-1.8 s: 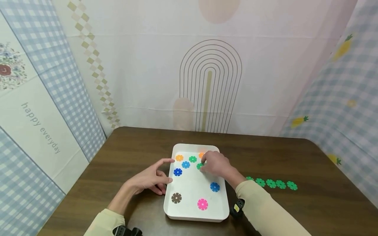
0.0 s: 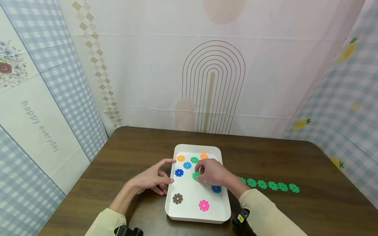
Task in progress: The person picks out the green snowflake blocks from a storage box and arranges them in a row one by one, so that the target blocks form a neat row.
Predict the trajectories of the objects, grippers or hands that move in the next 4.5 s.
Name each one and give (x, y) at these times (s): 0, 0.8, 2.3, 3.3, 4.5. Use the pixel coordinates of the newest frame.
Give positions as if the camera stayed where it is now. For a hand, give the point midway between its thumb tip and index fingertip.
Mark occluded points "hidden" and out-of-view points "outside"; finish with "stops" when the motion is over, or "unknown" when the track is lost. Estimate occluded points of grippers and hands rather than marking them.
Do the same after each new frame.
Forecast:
green snowflake block: (196, 176) (194, 179) (228, 179) (264, 185) (304, 186)
right hand: (197, 176) (195, 178) (229, 178) (267, 185) (305, 185)

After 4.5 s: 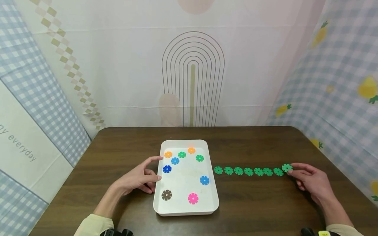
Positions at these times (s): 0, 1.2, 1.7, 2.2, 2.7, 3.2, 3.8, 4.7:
right hand: (288, 168) (293, 170) (269, 150) (226, 150) (207, 152) (204, 153) (200, 154) (201, 158)

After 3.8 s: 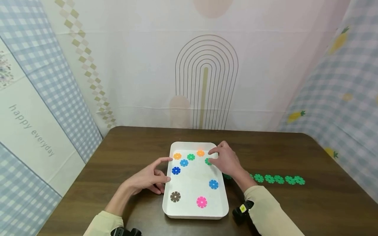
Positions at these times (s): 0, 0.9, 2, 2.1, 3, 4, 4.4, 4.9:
green snowflake block: (209, 161) (209, 161) (207, 161) (207, 161) (216, 154) (277, 171) (294, 172) (309, 176)
right hand: (209, 157) (209, 162) (207, 162) (207, 162) (217, 153) (276, 170) (294, 171) (307, 175)

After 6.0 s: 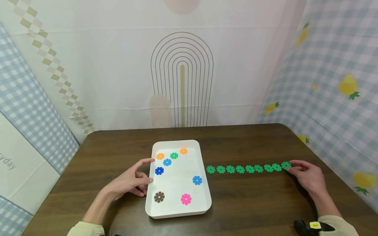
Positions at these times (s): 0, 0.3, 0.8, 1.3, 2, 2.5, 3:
right hand: (291, 165) (291, 165) (289, 155) (254, 135) (201, 139) (184, 143) unknown

